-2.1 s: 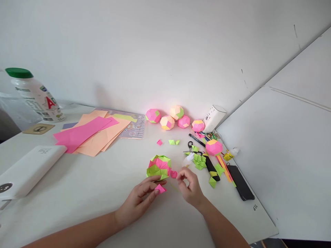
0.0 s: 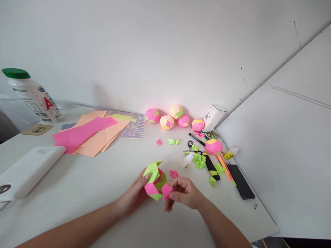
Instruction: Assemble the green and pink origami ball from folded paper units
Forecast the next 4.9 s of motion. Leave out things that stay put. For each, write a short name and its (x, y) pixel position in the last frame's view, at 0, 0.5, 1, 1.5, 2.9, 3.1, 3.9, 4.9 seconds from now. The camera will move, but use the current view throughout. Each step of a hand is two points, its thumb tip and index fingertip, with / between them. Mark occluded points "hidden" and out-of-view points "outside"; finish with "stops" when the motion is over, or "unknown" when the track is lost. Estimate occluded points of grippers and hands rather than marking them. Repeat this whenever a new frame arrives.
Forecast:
right hand: (170, 194)/(168, 194) (170, 193)/(171, 192) (170, 200)/(173, 193) (169, 201)/(173, 196) (165, 199)/(171, 190) stops

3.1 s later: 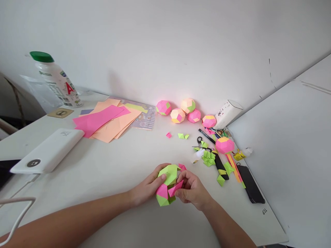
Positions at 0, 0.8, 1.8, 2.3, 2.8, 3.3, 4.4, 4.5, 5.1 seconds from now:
right hand: (174, 193)/(181, 184) (174, 193)/(181, 184) (173, 194)/(176, 191) (174, 191)/(175, 192) (173, 192)/(172, 193) (173, 191)/(173, 193) (172, 190)/(180, 186) stops

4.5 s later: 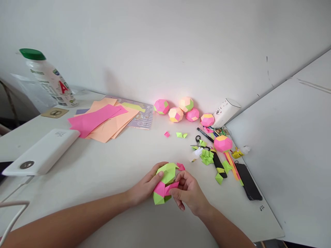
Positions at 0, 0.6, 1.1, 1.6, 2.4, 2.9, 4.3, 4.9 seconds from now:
right hand: (170, 189)/(178, 185) (170, 189)/(178, 184) (171, 187)/(178, 183) (168, 188)/(176, 184) (168, 190)/(176, 183) (169, 189)/(178, 185) (167, 188)/(178, 186) (173, 184)/(179, 185)

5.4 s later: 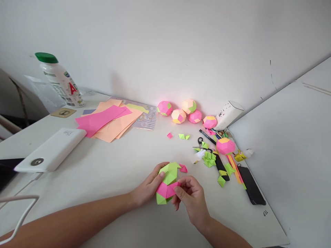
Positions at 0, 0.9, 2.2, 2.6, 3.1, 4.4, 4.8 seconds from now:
partly assembled green and pink origami ball: (167, 183) (167, 182) (166, 186) (166, 189) (165, 190) (171, 185) (171, 185)
folded pink paper unit: (173, 189) (171, 189) (170, 194) (169, 196) (168, 197) hidden hidden
left hand: (165, 169)/(170, 165) (164, 169)/(170, 164) (167, 173)/(168, 172) (171, 179)/(172, 167) (172, 182)/(174, 173) (166, 201)/(175, 164) (173, 216)/(174, 171)
right hand: (176, 186)/(178, 186) (175, 187)/(175, 186) (173, 188)/(176, 189) (173, 190)/(175, 191) (172, 190)/(174, 191) (177, 183)/(178, 192) (178, 182)/(178, 192)

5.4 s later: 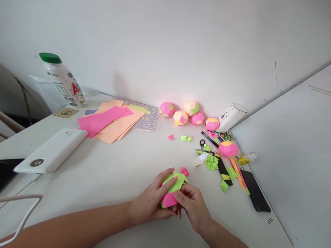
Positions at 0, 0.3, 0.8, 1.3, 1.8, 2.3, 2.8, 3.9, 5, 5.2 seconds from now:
left hand: (174, 212)/(178, 178) (171, 210)/(176, 176) (172, 206)/(178, 177) (172, 209)/(181, 181) (172, 211)/(182, 186) (171, 212)/(181, 185) (171, 209)/(182, 186) (173, 215)/(179, 180) (165, 196)/(175, 178) (164, 192)/(175, 179)
right hand: (174, 190)/(173, 199) (179, 187)/(178, 197) (177, 187)/(174, 194) (179, 187)/(176, 196) (178, 189)/(178, 197) (177, 189)/(178, 196) (176, 191)/(177, 198) (179, 187)/(177, 195) (170, 198)/(168, 195) (171, 197)/(169, 194)

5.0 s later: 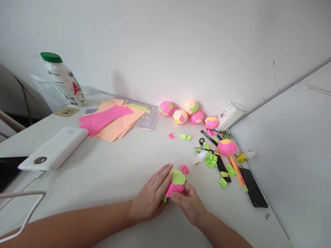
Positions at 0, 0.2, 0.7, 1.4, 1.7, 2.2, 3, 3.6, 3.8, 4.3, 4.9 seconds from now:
partly assembled green and pink origami ball: (175, 185) (175, 184) (176, 185) (176, 183) (176, 184) (175, 180) (177, 181) (171, 179) (169, 179) (176, 180) (177, 195)
left hand: (166, 192)/(175, 175) (164, 188)/(176, 175) (165, 188)/(176, 177) (163, 187)/(175, 175) (168, 195)/(172, 172) (174, 195)/(176, 164) (172, 195)/(174, 164) (165, 172)/(169, 163) (163, 174)/(166, 163) (168, 183)/(174, 165) (169, 217)/(180, 168)
right hand: (171, 193)/(168, 191) (171, 193)/(169, 190) (172, 194)/(171, 192) (176, 187)/(173, 191) (176, 188)/(180, 199) (179, 197)/(190, 201) (177, 188)/(178, 191) (178, 208)/(173, 213) (192, 178)/(188, 185) (179, 178)/(178, 167) (179, 184)/(181, 179)

